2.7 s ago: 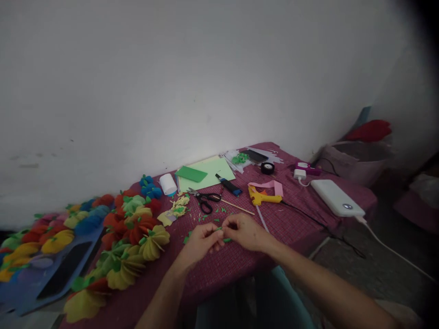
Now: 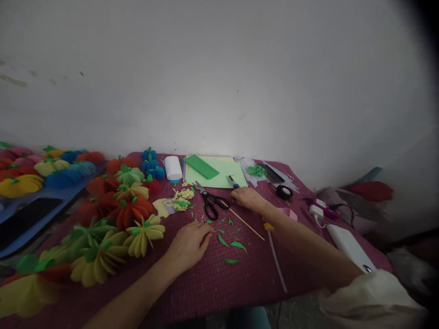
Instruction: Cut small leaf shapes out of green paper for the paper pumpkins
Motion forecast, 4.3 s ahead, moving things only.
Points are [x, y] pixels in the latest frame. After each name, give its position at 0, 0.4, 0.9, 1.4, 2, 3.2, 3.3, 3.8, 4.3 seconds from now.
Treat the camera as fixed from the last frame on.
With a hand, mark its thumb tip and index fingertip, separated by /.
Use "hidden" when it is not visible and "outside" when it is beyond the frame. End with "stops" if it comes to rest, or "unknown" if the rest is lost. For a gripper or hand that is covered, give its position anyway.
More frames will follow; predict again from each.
red pencil: [233, 198] [270, 200] [235, 254] [233, 252] [233, 252] [235, 248] [235, 249] [233, 250] [271, 269]
left hand: [209, 235]/[214, 236] [217, 264]/[222, 270] [220, 266]/[226, 269] [220, 265]/[225, 267] [221, 264]/[228, 264] [214, 265]/[235, 259] [216, 268]/[234, 262] [217, 271]/[226, 271] [218, 277]/[234, 271]
right hand: [235, 199]/[233, 200] [266, 197]/[256, 191] [237, 262]/[236, 259] [234, 259]/[236, 258] [235, 256]/[237, 258] [232, 259]/[229, 270] [232, 260]/[229, 271] [234, 263]/[231, 271] [257, 243]/[247, 257]

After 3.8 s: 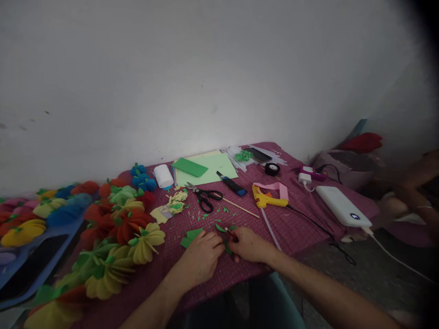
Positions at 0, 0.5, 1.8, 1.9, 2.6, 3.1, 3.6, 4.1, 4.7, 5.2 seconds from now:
red pencil: [232, 235] [263, 241] [243, 248] [240, 247] [245, 249] [268, 236] [257, 228] stops
left hand: [218, 256]/[227, 254] [220, 261]/[233, 252] [224, 280]/[233, 258] [225, 280]/[234, 257] [231, 272]/[236, 253] [225, 280]/[239, 254] [220, 281]/[238, 257] [221, 281]/[238, 258] [219, 281]/[238, 259] [212, 280]/[234, 248]
right hand: [233, 245]/[232, 253] [247, 222]/[241, 236] [234, 243]/[233, 242] [233, 244]/[231, 242] [238, 247]/[233, 244] [249, 236]/[244, 237] [241, 236]/[238, 238] [241, 237]/[239, 242] stops

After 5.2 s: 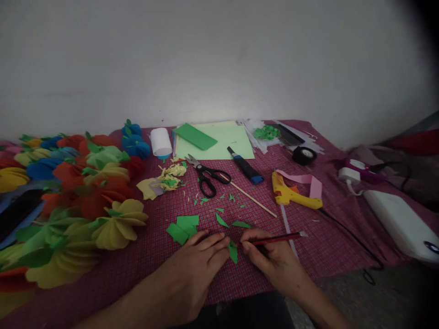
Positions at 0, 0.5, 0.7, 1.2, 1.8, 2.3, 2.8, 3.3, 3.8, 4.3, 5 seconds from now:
red pencil: [272, 239] [273, 240] [273, 239] [272, 239] [272, 239] [271, 240] [284, 234] [272, 236] stops
left hand: [199, 289]/[236, 253] [199, 292]/[235, 254] [199, 292]/[236, 254] [202, 290]/[236, 254] [200, 293]/[237, 254] [201, 293]/[237, 255] [203, 289]/[238, 259] [205, 289]/[235, 258] [206, 293]/[236, 259] stops
right hand: [245, 242]/[241, 249] [245, 243]/[241, 247] [245, 243]/[241, 247] [245, 243]/[241, 248] [246, 245]/[243, 253] [247, 250]/[246, 258] [254, 230]/[249, 231] [246, 240]/[244, 248] [245, 240]/[243, 249] [243, 239]/[240, 245] [242, 237]/[239, 243]

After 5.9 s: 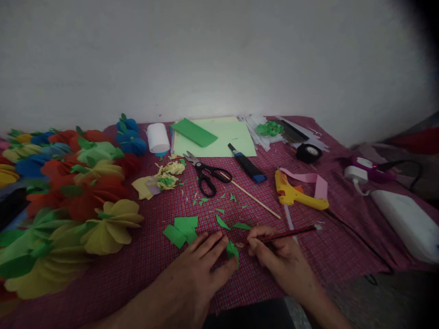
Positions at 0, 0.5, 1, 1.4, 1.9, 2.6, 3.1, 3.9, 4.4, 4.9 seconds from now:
red pencil: [281, 235] [277, 238] [276, 239] [274, 239] [285, 238] [284, 253] [280, 253] [280, 251] [287, 252] [282, 253]
left hand: [207, 304]/[240, 263] [209, 308]/[238, 268] [209, 304]/[240, 266] [209, 305]/[240, 265] [204, 301]/[240, 265] [208, 300]/[241, 264] [209, 307]/[242, 267] [208, 309]/[244, 268] [208, 314]/[244, 269] [209, 314]/[245, 267]
right hand: [250, 239]/[249, 250] [247, 243]/[245, 252] [245, 242]/[241, 248] [245, 240]/[241, 248] [254, 235]/[248, 234] [248, 249]/[246, 259] [246, 249]/[243, 256] [246, 249]/[243, 257] [251, 248]/[249, 257] [248, 252]/[246, 261]

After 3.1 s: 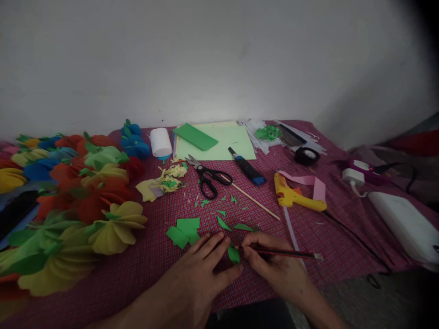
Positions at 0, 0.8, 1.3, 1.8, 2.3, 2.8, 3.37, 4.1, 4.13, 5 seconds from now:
red pencil: [279, 252] [279, 251] [286, 251] [281, 253] [289, 253] [286, 261] [287, 263] [308, 251] [308, 250] [280, 254]
right hand: [246, 249]/[243, 256] [247, 249]/[244, 257] [251, 248]/[250, 256] [248, 252]/[247, 261] [253, 252]/[253, 262] [251, 257]/[249, 265] [253, 261]/[252, 268] [269, 239]/[266, 244] [267, 238]/[265, 244] [247, 249]/[242, 255]

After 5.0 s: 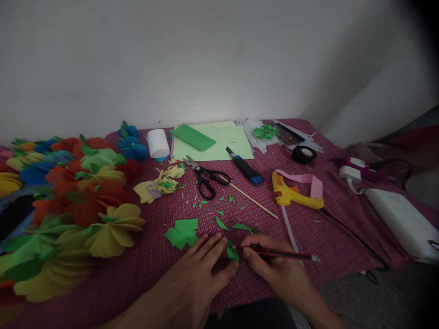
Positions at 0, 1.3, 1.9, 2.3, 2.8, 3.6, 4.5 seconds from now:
red pencil: [278, 253] [284, 254] [284, 257] [282, 257] [310, 249] [314, 291] [313, 291]
green paper leaf: [233, 252] [232, 254] [232, 254] [232, 254] [232, 255] [236, 261] [247, 270]
left hand: [209, 305]/[240, 263] [216, 306]/[238, 263] [222, 290]/[240, 268] [223, 286]/[241, 269] [217, 317]/[244, 277] [232, 259]/[245, 255] [242, 274]/[250, 252]
right hand: [245, 249]/[241, 254] [252, 251]/[248, 258] [253, 256]/[252, 263] [251, 259]/[248, 266] [272, 240]/[271, 245] [279, 261]/[269, 247] [262, 271]/[263, 255]

